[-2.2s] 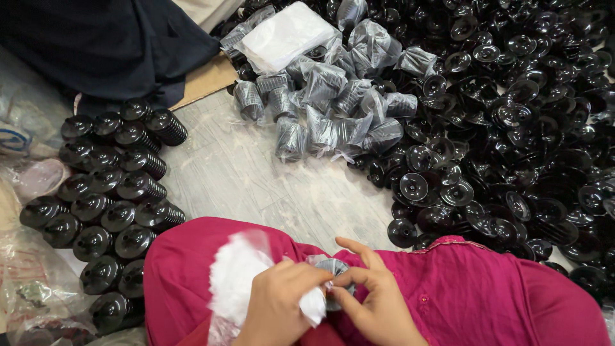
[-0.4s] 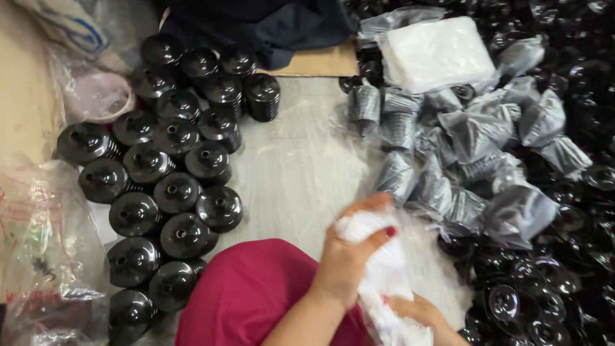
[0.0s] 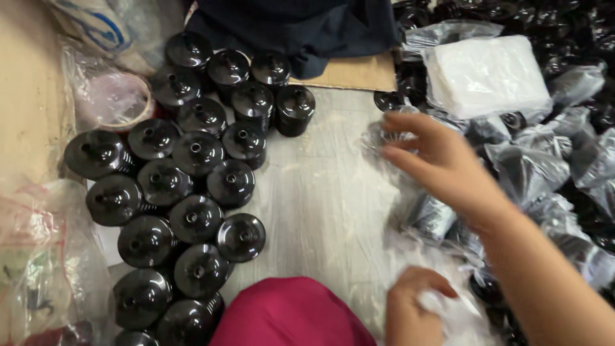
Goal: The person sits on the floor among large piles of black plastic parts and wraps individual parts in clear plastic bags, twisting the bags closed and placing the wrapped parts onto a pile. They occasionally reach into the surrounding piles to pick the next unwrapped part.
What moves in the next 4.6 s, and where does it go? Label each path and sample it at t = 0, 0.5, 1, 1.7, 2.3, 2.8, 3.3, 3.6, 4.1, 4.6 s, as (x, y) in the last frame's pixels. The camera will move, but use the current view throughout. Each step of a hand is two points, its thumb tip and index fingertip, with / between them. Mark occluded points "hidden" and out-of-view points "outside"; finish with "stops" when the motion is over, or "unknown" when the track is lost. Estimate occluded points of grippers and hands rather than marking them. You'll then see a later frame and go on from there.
bunch of empty plastic bags: (452, 303) (443, 308) outside outside outside outside outside outside outside outside
stack of black plastic discs: (294, 109) (312, 134) (435, 314) (416, 340) (416, 340) (416, 340) (416, 340) (416, 340) (416, 340) outside
left hand: (427, 311)/(448, 293) (443, 293)/(456, 279) outside outside outside outside outside outside (400, 310)/(391, 305) (432, 333)/(427, 342)
right hand: (390, 158)/(392, 124) (310, 149)/(322, 117) outside/(454, 312) outside outside outside outside outside (435, 323)/(439, 324) outside

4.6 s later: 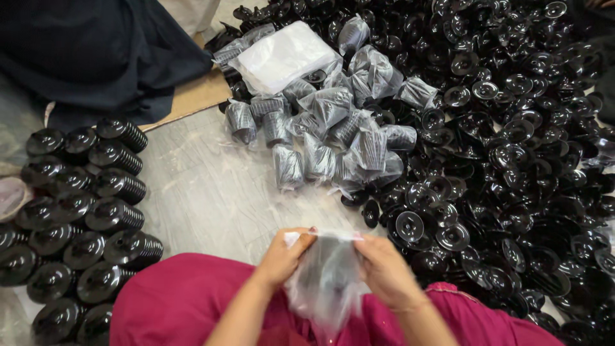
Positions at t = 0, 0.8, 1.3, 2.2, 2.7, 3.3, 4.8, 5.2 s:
bunch of empty plastic bags: (298, 279) (290, 326) (282, 343) outside outside outside outside (287, 325)
stack of black plastic discs: (332, 264) outside (357, 332) outside outside outside outside outside
single clear plastic bag: (329, 281) outside (359, 329) outside outside outside outside outside
left hand: (316, 230)/(320, 240) (335, 317)/(329, 303) (329, 319)/(331, 296) (358, 334)/(367, 344) outside/(356, 340) outside outside outside
right hand: (360, 242)/(350, 248) (391, 321)/(384, 284) (392, 304)/(383, 300) (375, 314)/(375, 310) outside outside outside outside

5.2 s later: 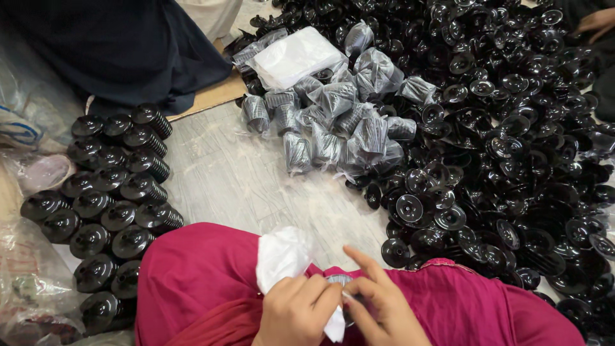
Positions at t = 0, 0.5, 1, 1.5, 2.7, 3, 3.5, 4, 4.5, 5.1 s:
bunch of empty plastic bags: (286, 264) (279, 266) (281, 267) (292, 270) (290, 273) (285, 272) (287, 271) (287, 271) (297, 273) (299, 275)
stack of black plastic discs: (341, 296) (343, 302) (341, 306) (342, 308) (344, 307) (340, 304) (346, 311) (343, 310) (345, 317) (345, 311)
single clear plastic bag: (341, 296) (343, 302) (341, 306) (342, 308) (344, 307) (340, 304) (346, 311) (343, 310) (345, 317) (345, 311)
left hand: (335, 299)/(333, 290) (328, 306)/(327, 300) (327, 309)/(324, 300) (327, 316)/(326, 309) (338, 316)/(332, 312) (329, 312)/(326, 306) (337, 317)/(336, 310) (338, 316)/(332, 313) (343, 325)/(338, 306) (340, 330)/(339, 301)
right hand: (349, 302)/(345, 297) (346, 309)/(339, 302) (346, 315)/(343, 295) (348, 320)/(344, 295) (352, 313)/(351, 306) (347, 324)/(350, 323) (365, 302)/(360, 298) (357, 309)/(359, 308) (363, 310)/(360, 304) (356, 317)/(360, 309)

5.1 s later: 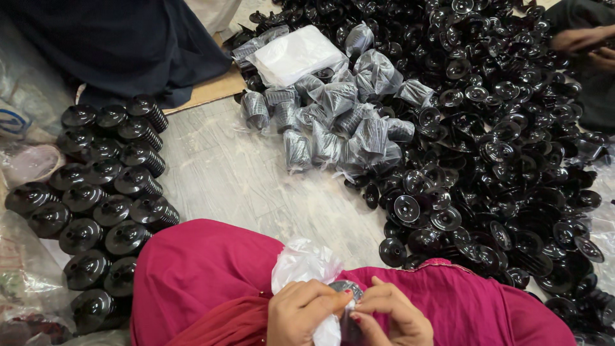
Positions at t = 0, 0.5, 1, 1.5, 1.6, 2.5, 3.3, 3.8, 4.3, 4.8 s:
bunch of empty plastic bags: (304, 271) (310, 275) (294, 270) (277, 270) (273, 269) (309, 304) (311, 322) (313, 332) (329, 322) (326, 329)
stack of black plastic discs: (348, 308) (343, 306) (339, 308) (351, 301) (350, 299) (351, 315) (351, 312) (345, 325) (357, 336) (363, 336)
single clear plastic bag: (348, 308) (343, 306) (339, 308) (351, 301) (350, 299) (353, 312) (351, 309) (345, 323) (357, 334) (363, 336)
left hand: (345, 327)/(345, 298) (335, 307)/(335, 293) (334, 309)/(331, 304) (344, 311)/(348, 299) (342, 313)/(348, 301) (351, 309)/(351, 301) (326, 291)/(327, 294) (334, 296)/(337, 295) (351, 318)/(347, 312) outside/(365, 333)
right hand: (357, 314)/(362, 306) (353, 319)/(357, 315) (363, 312)/(361, 289) (374, 307)/(378, 304) (375, 305)/(381, 301) (360, 315)/(359, 301) (387, 301)/(380, 301) (362, 320)/(364, 319) (367, 318)/(363, 311) (368, 330)/(365, 327)

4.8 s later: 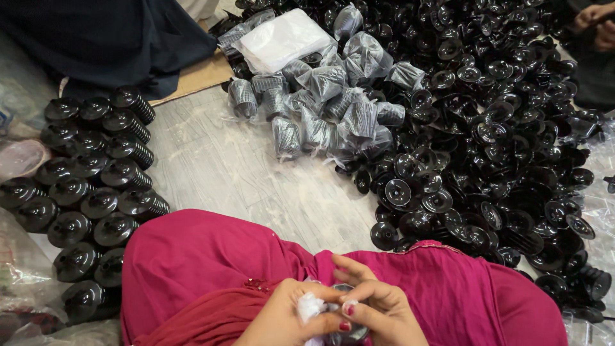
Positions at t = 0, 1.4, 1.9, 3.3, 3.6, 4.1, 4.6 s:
bunch of empty plastic bags: (309, 309) (312, 308) (307, 309) (267, 266) (264, 261) (289, 258) (275, 258)
stack of black plastic discs: (346, 315) (346, 312) (355, 320) (348, 326) (348, 312) (345, 300) (338, 302)
single clear plastic bag: (346, 315) (344, 310) (353, 320) (346, 323) (348, 311) (345, 300) (338, 302)
left hand: (342, 326)/(348, 312) (341, 305)/(338, 302) (334, 315)/(337, 307) (333, 315)/(332, 311) (335, 307)/(331, 306) (334, 313)/(331, 309) (337, 314)/(335, 306)
right hand: (351, 310)/(349, 307) (362, 295)/(360, 295) (340, 328)/(345, 301) (351, 316)/(340, 299) (352, 305)/(356, 306) (355, 311)/(364, 294) (359, 302)/(352, 298)

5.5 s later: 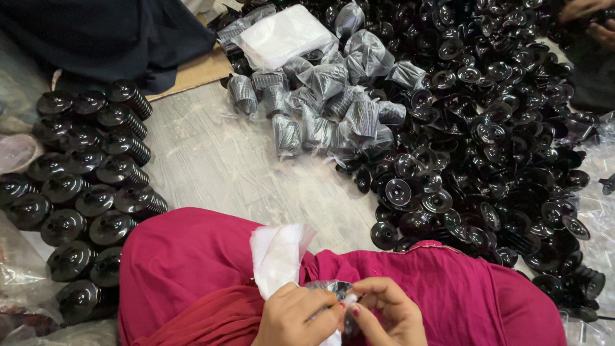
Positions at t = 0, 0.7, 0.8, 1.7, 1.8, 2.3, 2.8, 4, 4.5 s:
bunch of empty plastic bags: (279, 261) (278, 262) (271, 262) (280, 285) (280, 282) (277, 275) (287, 260) (289, 261) (286, 254)
stack of black plastic discs: (336, 304) (337, 300) (340, 296) (330, 304) (332, 303) (329, 284) (333, 278) (334, 276) (336, 271)
single clear plastic bag: (336, 304) (337, 300) (340, 296) (330, 304) (332, 303) (329, 284) (333, 278) (334, 276) (336, 271)
left hand: (340, 320)/(334, 316) (337, 312)/(342, 302) (334, 308)/(336, 294) (335, 313)/(334, 304) (333, 307)/(332, 294) (324, 288)/(329, 280) (335, 278)/(335, 274) (329, 265)/(334, 260) (325, 263)/(319, 256)
right hand: (357, 308)/(358, 292) (360, 306)/(356, 302) (366, 298)/(362, 296) (351, 302)/(349, 303) (357, 298)/(355, 292) (344, 284)/(344, 281) (345, 277)/(343, 274) (351, 275)/(349, 273) (352, 273)/(350, 271)

